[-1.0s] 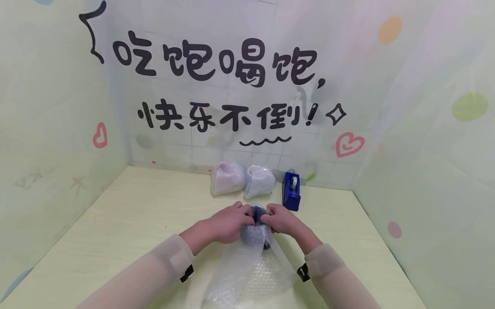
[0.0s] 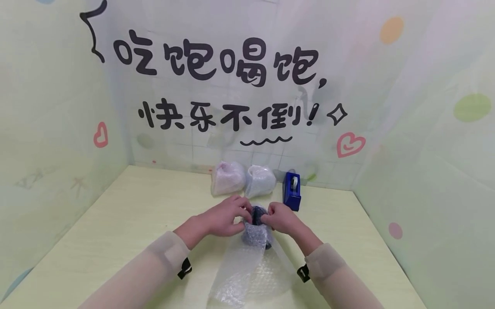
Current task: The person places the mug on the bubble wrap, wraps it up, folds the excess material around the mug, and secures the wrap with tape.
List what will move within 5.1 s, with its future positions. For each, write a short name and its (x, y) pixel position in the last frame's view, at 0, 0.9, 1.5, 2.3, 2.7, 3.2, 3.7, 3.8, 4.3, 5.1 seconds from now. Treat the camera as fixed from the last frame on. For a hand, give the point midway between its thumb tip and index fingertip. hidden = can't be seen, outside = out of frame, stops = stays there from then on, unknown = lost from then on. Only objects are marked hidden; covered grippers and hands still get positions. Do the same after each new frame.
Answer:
dark blue mug: (258, 227) (255, 220) stops
bubble wrap sheet: (250, 260) (259, 255) (261, 254) (261, 248) (261, 244) (250, 226) (251, 222) (251, 223) (253, 221) (251, 226)
left hand: (239, 223) (236, 220) (240, 220) (243, 220) (243, 220) (242, 219) (237, 221) (238, 219) (241, 202) (239, 218)
right hand: (261, 219) (254, 208) (253, 207) (255, 267) (257, 280) (244, 225) (243, 205) (243, 205) (257, 209) (250, 217)

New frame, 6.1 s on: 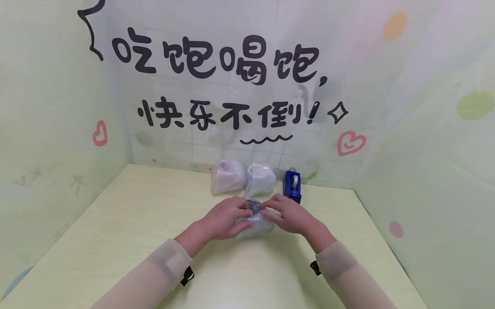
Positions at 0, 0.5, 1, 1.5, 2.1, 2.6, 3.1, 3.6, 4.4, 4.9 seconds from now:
bubble wrap sheet: (255, 223) (253, 224) (249, 233) (250, 234) (250, 233) (249, 229) stops
left hand: (246, 221) (240, 217) (235, 209) (242, 213) stops
right hand: (254, 211) (256, 214) (249, 224) (249, 222) (248, 267) (244, 256) (245, 229) (246, 223) (249, 214) (247, 219)

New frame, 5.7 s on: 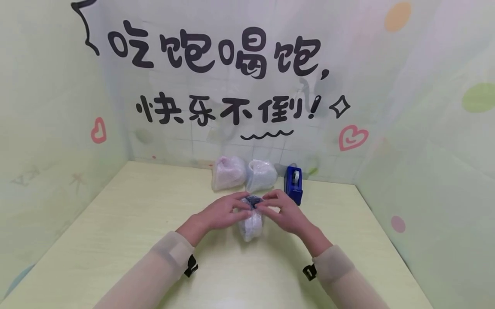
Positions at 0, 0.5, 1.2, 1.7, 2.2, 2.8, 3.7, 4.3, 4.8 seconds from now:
strip of clear tape: hidden hidden hidden hidden hidden (296, 190) (294, 198) (293, 208) (293, 204)
right hand: (254, 205) (292, 182) (293, 185) (294, 181) (291, 185) (286, 197) (287, 212) (285, 230) (287, 201)

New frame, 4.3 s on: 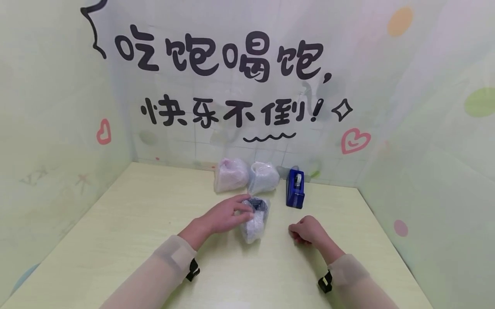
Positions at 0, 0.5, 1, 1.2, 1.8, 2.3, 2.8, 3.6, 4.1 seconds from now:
strip of clear tape: (295, 210) (295, 206) (294, 208) (295, 209) (293, 216) (290, 210) (267, 206) (258, 200) (258, 203)
right hand: (287, 233) (289, 204) (288, 201) (287, 200) (288, 205) (283, 201) (263, 196) (251, 188) (250, 192)

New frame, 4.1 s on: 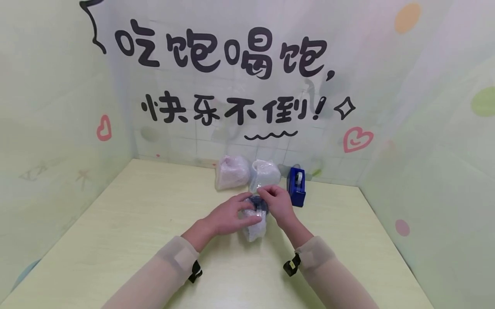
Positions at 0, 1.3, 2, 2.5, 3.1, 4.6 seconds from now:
left hand: (249, 215) (250, 215) (251, 214) (251, 213) (239, 197) unknown
right hand: (251, 190) (247, 194) (246, 196) (260, 192) (254, 226) unknown

